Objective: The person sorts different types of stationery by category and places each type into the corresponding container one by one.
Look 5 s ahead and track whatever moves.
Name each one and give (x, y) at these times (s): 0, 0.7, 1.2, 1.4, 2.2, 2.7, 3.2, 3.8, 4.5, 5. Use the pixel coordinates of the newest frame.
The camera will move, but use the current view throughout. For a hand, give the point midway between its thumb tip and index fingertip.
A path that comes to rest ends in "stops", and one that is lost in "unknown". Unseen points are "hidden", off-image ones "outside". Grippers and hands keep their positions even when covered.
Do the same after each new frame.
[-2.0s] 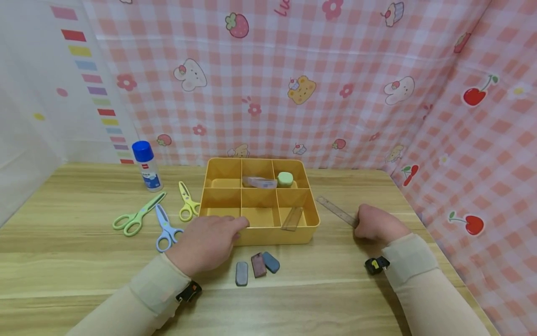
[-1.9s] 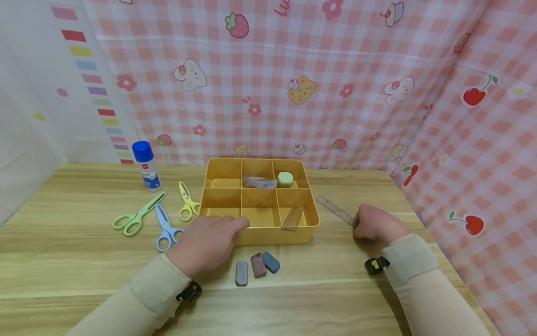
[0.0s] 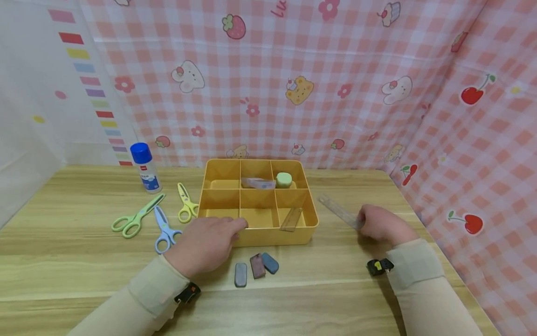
clear plastic ruler: (341, 213) (339, 212) (337, 212) (336, 212) (338, 210) (340, 198) (340, 187) (336, 181) (327, 177) (320, 181)
right hand: (356, 225) (354, 225) (352, 224) (352, 224) (352, 223) (350, 212) (348, 199) (346, 191) (345, 190) (342, 189)

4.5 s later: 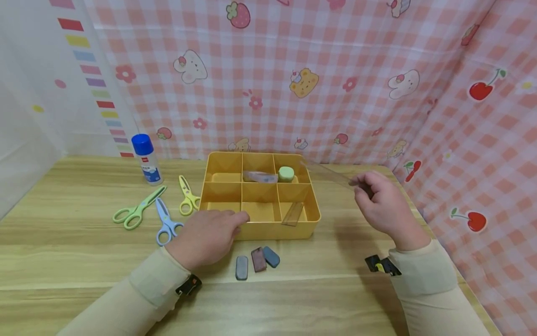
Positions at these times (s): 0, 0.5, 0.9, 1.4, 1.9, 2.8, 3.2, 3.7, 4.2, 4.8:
clear plastic ruler: (330, 173) (323, 176) (319, 181) (317, 190) (316, 193) (312, 198) (311, 202) (310, 204) stops
right hand: (348, 186) (345, 185) (343, 186) (340, 191) (337, 192) (332, 197) (329, 199) (324, 203) (322, 205) (320, 207)

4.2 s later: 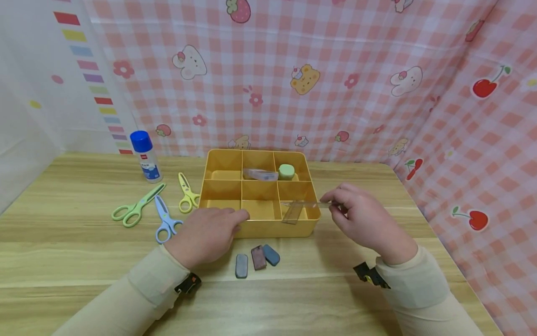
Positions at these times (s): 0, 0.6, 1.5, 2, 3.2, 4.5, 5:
right hand: (323, 204) (320, 206) (318, 208) (317, 209) (314, 217) (308, 221) (309, 221)

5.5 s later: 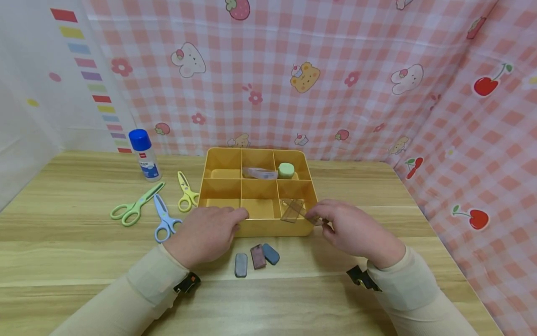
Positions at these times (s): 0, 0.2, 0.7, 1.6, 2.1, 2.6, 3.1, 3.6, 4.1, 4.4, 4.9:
right hand: (312, 219) (309, 219) (309, 219) (307, 220) (304, 218) (310, 211) (315, 209) (287, 240) (268, 261) (265, 265) (268, 266)

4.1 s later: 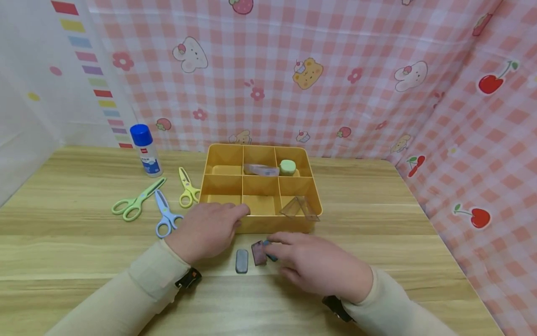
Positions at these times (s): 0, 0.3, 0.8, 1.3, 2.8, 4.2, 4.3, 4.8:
right hand: (269, 257) (265, 262) (269, 263) (263, 261) (261, 263) (265, 272) stops

